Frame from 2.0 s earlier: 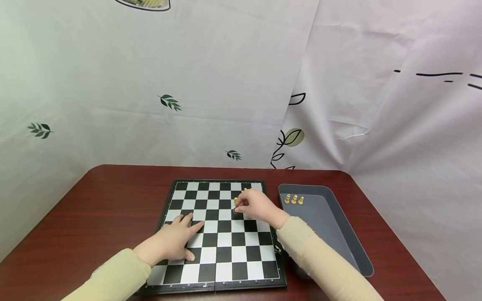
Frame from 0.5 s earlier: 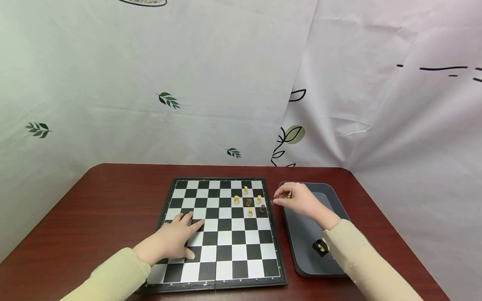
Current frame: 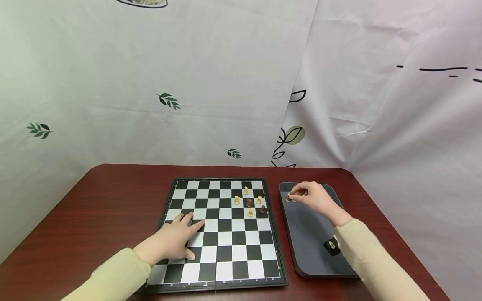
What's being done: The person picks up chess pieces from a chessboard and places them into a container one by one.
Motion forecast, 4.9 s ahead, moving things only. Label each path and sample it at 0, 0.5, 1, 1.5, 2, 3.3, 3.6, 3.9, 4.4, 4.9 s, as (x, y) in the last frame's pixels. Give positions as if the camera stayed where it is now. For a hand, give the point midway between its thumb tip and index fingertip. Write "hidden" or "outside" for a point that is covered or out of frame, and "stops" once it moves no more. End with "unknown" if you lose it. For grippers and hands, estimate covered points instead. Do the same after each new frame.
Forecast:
right hand: (288, 199) (293, 202) (289, 206) (288, 206) (288, 208) (291, 204) (289, 203) (285, 202) (280, 200) (271, 201)

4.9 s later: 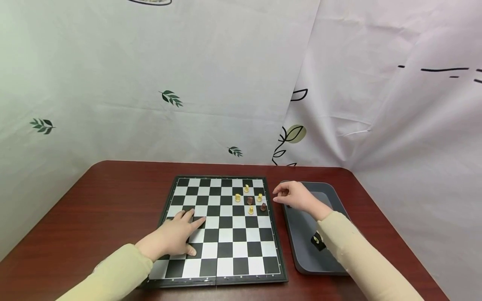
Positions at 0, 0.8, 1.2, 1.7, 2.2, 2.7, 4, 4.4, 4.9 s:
dark brown chess pawn: (263, 207) (263, 207) (263, 207) (263, 207) (263, 207) (263, 207) (275, 202) (283, 202) (295, 202)
right hand: (272, 199) (261, 205) (261, 207) (260, 210) (260, 210) (260, 210) (274, 205) (284, 203) (296, 203)

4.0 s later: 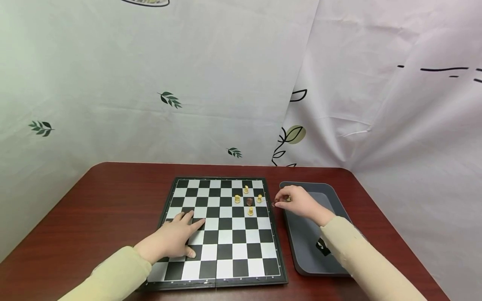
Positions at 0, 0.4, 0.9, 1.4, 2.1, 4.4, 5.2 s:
dark brown chess pawn: (274, 203) (283, 203) (295, 203) (301, 204) (298, 205) stops
right hand: (273, 206) (283, 204) (295, 204) (301, 206) (298, 206) (303, 201) (279, 195)

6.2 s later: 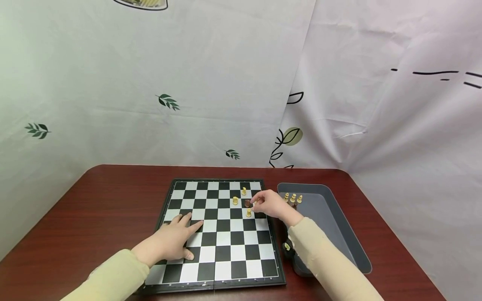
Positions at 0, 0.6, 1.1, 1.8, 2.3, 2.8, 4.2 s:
cream chess pawn: (249, 213) (249, 213) (249, 213) (248, 211) (251, 208) (254, 204) (303, 197)
right hand: (247, 209) (244, 214) (243, 215) (244, 214) (246, 212) (250, 208) (302, 199)

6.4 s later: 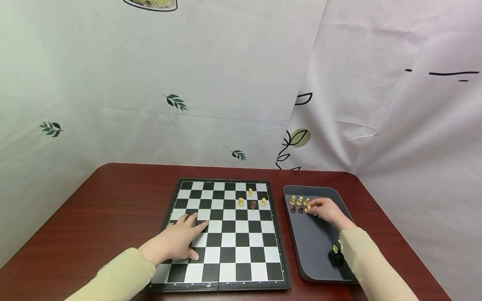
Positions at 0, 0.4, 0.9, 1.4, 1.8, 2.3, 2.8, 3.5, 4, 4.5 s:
right hand: (307, 212) (306, 212) (306, 212) (309, 209) (308, 204) (300, 199) (284, 194) (266, 197) (263, 202) (259, 204)

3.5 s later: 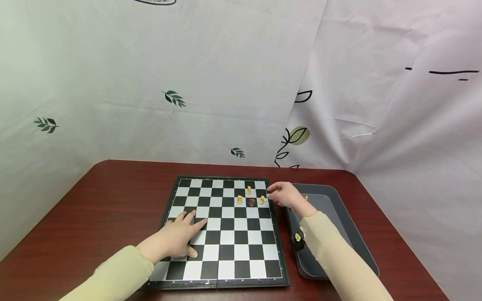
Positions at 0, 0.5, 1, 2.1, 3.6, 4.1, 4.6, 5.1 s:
cream chess pawn: (262, 199) (262, 199) (262, 200) (261, 199) (263, 200) (272, 205) (288, 203) (299, 202)
right hand: (265, 195) (262, 200) (258, 202) (258, 200) (260, 203) (269, 206) (286, 204) (297, 203)

